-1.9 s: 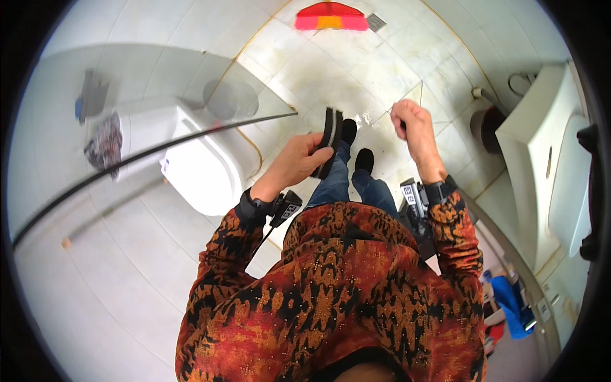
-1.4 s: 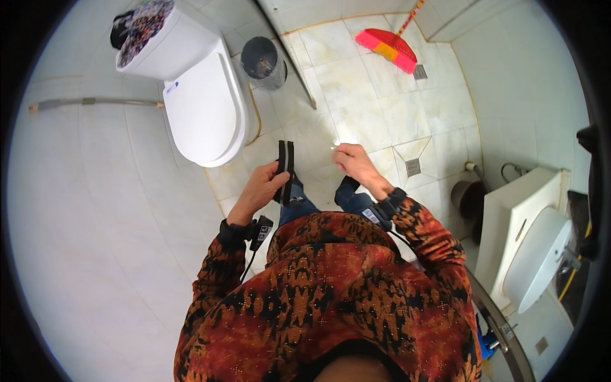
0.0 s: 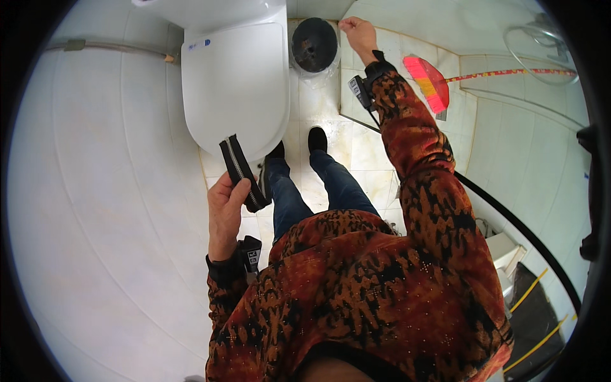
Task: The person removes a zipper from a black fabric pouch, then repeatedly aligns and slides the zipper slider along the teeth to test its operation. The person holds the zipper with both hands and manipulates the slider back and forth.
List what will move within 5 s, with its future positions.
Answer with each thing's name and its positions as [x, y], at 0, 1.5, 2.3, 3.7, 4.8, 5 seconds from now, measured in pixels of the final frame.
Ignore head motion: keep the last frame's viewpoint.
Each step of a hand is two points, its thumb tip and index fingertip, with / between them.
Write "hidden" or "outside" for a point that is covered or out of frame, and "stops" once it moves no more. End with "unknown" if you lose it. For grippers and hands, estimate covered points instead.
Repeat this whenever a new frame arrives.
black zipper with metal teeth: [240, 172] [436, 270] [458, 285] [448, 296] [456, 283] [456, 284]
left hand: [247, 179]/[254, 176] [454, 253]/[447, 250] [474, 272]/[470, 267] [471, 280]/[465, 276] [455, 275]/[449, 276] [453, 279]/[452, 277]
right hand: [340, 21]/[342, 28] [425, 295]/[419, 289] [453, 300]/[448, 294] [446, 298]/[442, 297] [459, 294]/[455, 287] [460, 295]/[454, 289]

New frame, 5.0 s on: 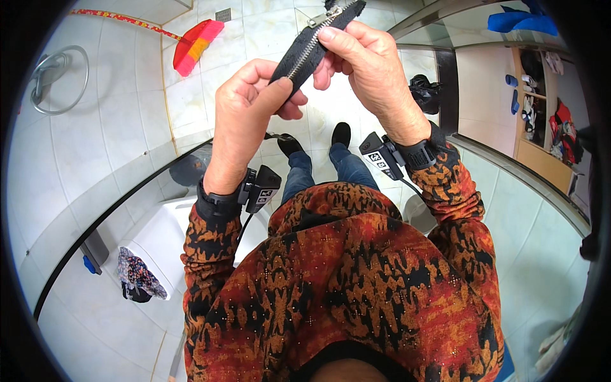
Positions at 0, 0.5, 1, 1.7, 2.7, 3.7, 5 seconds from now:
black zipper with metal teeth: [300, 59] [309, 57] [303, 68] [307, 62] [311, 60] [320, 52] [315, 36]
left hand: [288, 78]/[291, 77] [290, 66]/[288, 60] [255, 43]/[269, 54] [267, 52]/[270, 49] [272, 60]/[281, 59] [295, 59]/[290, 63] [281, 52]/[278, 57]
right hand: [329, 28]/[320, 53] [326, 34]/[318, 55] [324, 44]/[319, 68] [329, 36]/[321, 61] [339, 35]/[329, 53] [354, 24]/[338, 47] [346, 32]/[328, 46]

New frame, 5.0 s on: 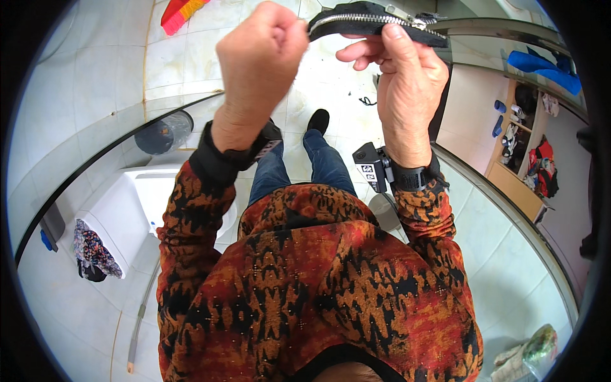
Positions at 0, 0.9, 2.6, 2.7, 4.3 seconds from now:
black zipper with metal teeth: [351, 18] [370, 40] [343, 32] [342, 32] [343, 56]
left hand: [301, 23]/[296, 28] [346, 51]/[344, 51] [318, 35]/[326, 23] [318, 35]/[328, 24] [318, 39]/[319, 37]
right hand: [390, 26]/[361, 33] [395, 27]/[374, 28] [340, 59]/[350, 61] [340, 61]/[349, 61] [346, 78]/[340, 54]

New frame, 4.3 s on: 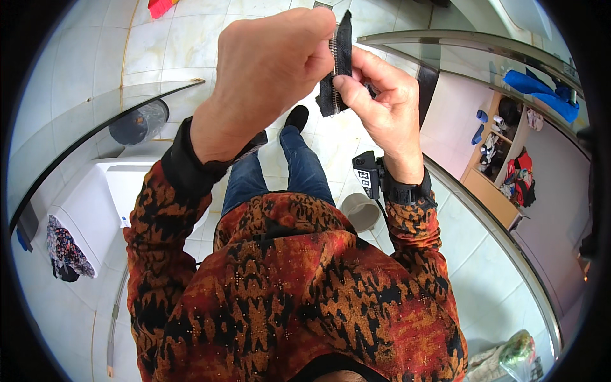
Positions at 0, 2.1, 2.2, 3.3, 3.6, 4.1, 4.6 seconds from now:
black zipper with metal teeth: [339, 57] [392, 67] [391, 66] [388, 58] [395, 54] [376, 32] [354, 56]
left hand: [315, 36]/[317, 35] [362, 79]/[361, 85] [365, 80]/[362, 83] [344, 47]/[341, 58] [349, 52]/[349, 61] [355, 52]/[362, 49] [318, 37]/[330, 42]
right hand: [339, 82]/[336, 55] [434, 51]/[421, 63] [435, 50]/[418, 62] [408, 65]/[390, 74] [414, 61]/[387, 68] [389, 46]/[368, 50] [376, 47]/[362, 46]

